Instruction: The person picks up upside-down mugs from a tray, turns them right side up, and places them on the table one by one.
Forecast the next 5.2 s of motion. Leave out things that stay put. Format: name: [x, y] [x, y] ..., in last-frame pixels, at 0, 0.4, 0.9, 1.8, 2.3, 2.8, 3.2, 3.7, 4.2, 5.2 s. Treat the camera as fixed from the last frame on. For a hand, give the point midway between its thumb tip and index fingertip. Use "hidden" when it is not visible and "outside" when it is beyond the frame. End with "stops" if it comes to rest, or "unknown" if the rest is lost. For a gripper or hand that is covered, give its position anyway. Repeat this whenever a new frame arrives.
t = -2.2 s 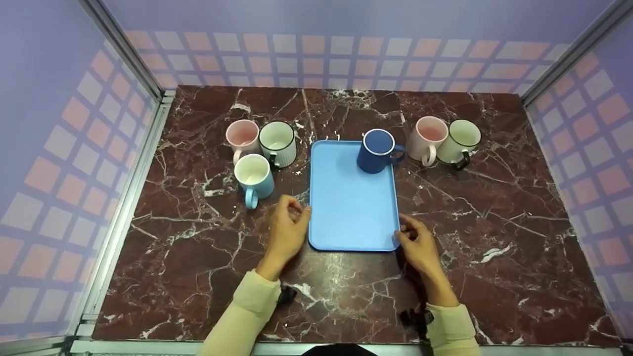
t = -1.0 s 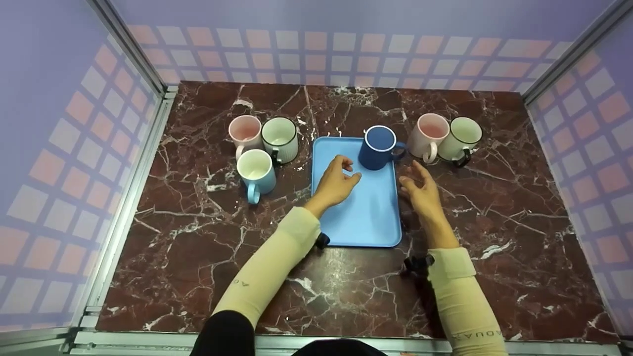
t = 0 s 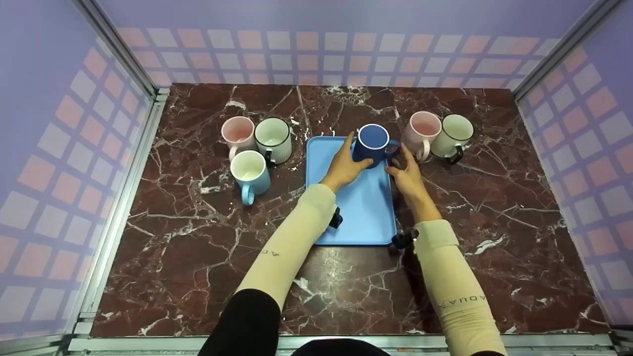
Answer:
dark blue mug: [371, 145] [371, 146] [367, 150] [356, 166] [351, 175] [347, 184] [348, 185] [349, 187] [351, 191] [355, 198]
left hand: [358, 141] [363, 143] [361, 148] [351, 164] [347, 173] [343, 182] [344, 183] [345, 185] [348, 187] [343, 196]
right hand: [391, 151] [391, 153] [389, 155] [380, 170] [378, 175] [375, 181] [375, 182] [373, 183] [373, 186] [378, 189]

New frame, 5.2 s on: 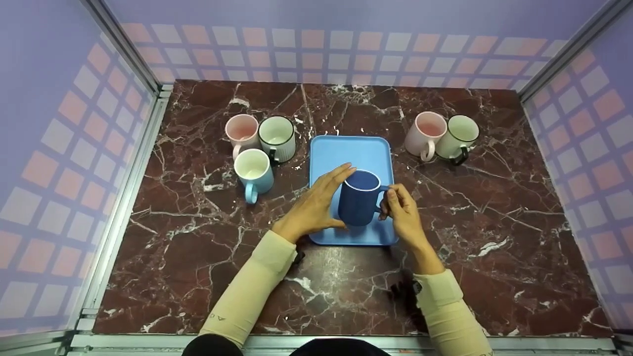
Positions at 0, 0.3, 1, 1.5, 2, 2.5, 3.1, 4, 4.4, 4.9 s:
left hand: [347, 196] [348, 197] [345, 199] [348, 200] [350, 196] [347, 192] [347, 182] [355, 200] stops
right hand: [382, 189] [382, 190] [381, 187] [380, 191] [381, 199] stops

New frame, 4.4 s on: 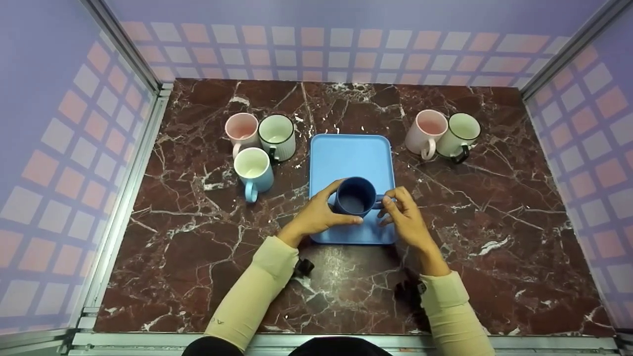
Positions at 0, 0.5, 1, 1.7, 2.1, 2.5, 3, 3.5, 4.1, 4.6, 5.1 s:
dark blue mug: [354, 198] [356, 200] [355, 202] [360, 202] [362, 202] [363, 201] [371, 197] [396, 185] [431, 177] [445, 172] [446, 166]
left hand: [356, 197] [358, 198] [356, 201] [323, 196] [305, 193] stops
right hand: [378, 197] [378, 200] [377, 204] [382, 204] [383, 203] [385, 204] [393, 201] [416, 194] [444, 188] [450, 184] [452, 178]

